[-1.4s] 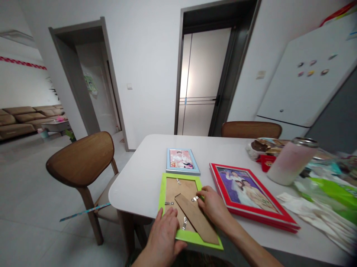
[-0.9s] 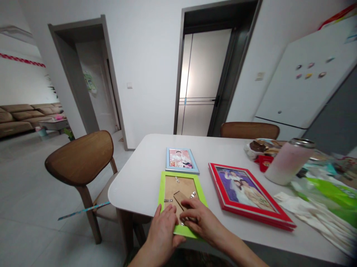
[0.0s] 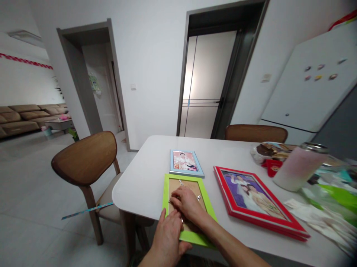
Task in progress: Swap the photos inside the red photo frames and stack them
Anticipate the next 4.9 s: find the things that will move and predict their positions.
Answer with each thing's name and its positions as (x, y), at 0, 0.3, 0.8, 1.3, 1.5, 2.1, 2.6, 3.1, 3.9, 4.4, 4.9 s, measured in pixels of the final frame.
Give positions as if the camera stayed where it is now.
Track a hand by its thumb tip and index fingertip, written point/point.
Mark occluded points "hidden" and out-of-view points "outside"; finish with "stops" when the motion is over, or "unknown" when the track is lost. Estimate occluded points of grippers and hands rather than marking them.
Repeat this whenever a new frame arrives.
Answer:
green photo frame: (189, 207) (189, 207) (189, 207) (189, 207) (189, 207) (189, 207) (189, 207) (189, 207) (200, 204) (198, 208) (195, 208)
brown backing board with stand: (189, 203) (189, 203) (189, 203) (191, 203) (191, 203) (196, 205) (201, 196) (150, 195) (140, 196) stops
photo of woman in yellow-green dress: hidden hidden hidden hidden hidden hidden (195, 214) (195, 214) (196, 198) (164, 200) (166, 203)
left hand: (188, 250)/(185, 228) (189, 252)/(185, 225) (189, 250)/(186, 221) (183, 221)/(176, 200) (180, 215)/(173, 196) (177, 215)/(179, 201) (176, 211)/(178, 194) (143, 192)/(144, 190) (217, 225)/(213, 196) (145, 204)/(141, 191) (160, 223)/(163, 203)
right hand: (174, 195)/(174, 198) (182, 183)/(182, 185) (188, 191)/(186, 186) (195, 211)/(191, 200) (198, 211)/(194, 202) (205, 215)/(199, 205) (206, 205)/(203, 197) (206, 202)/(205, 192) (210, 193)/(213, 176) (215, 203)/(212, 194) (186, 198)/(187, 188)

